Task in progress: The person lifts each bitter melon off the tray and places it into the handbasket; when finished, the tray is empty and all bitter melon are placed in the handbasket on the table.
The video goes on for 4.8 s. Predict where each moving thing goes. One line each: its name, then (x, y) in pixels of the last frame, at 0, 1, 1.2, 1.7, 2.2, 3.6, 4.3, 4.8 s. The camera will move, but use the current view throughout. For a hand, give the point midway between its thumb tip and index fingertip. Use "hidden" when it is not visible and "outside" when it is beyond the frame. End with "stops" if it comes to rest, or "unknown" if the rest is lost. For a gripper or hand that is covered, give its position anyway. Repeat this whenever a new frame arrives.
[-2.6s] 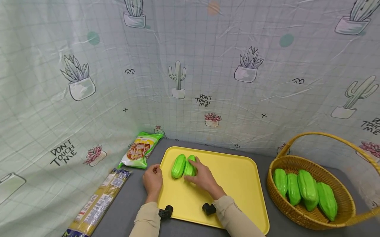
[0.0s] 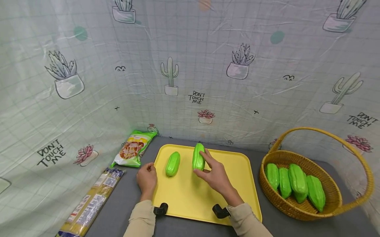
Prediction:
green bitter melon: (198, 157) (216, 155) (221, 155) (240, 157) (260, 160) (287, 168) (303, 170) (313, 174)
right hand: (195, 161) (214, 160) (219, 160) (239, 162) (259, 164) (287, 170) (303, 173) (300, 176)

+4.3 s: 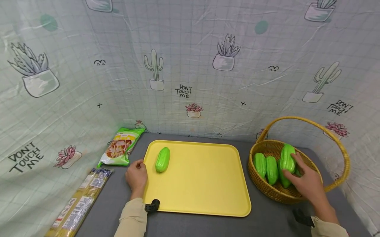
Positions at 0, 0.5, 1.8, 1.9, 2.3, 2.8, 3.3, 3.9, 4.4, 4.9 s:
green bitter melon: (288, 159) (297, 162) (297, 165) stops
right hand: (287, 161) (285, 164) (277, 159) (274, 158) (260, 155) (246, 154) (238, 155) (225, 156) (215, 157) (209, 158)

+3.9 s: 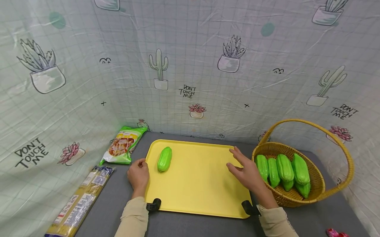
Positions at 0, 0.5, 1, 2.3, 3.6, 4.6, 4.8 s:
right hand: (227, 158) (218, 158) (212, 159) (199, 157) (174, 158) (160, 157) (160, 157)

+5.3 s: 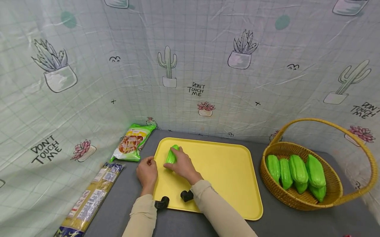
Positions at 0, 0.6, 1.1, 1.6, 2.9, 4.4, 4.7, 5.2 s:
green bitter melon: (172, 155) (171, 156) (173, 157) (178, 153) (194, 151) (226, 150) (234, 150) (248, 150)
right hand: (166, 156) (166, 157) (168, 157) (174, 154) (191, 153) (224, 153) (233, 152) (247, 153)

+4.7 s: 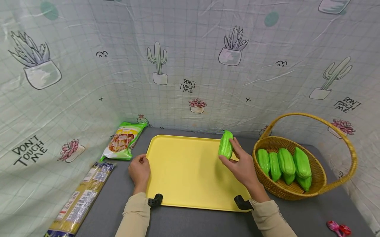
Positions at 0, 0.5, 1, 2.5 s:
green bitter melon: (226, 145) (239, 146) (249, 147) (266, 156)
right hand: (224, 148) (238, 148) (248, 149) (265, 156)

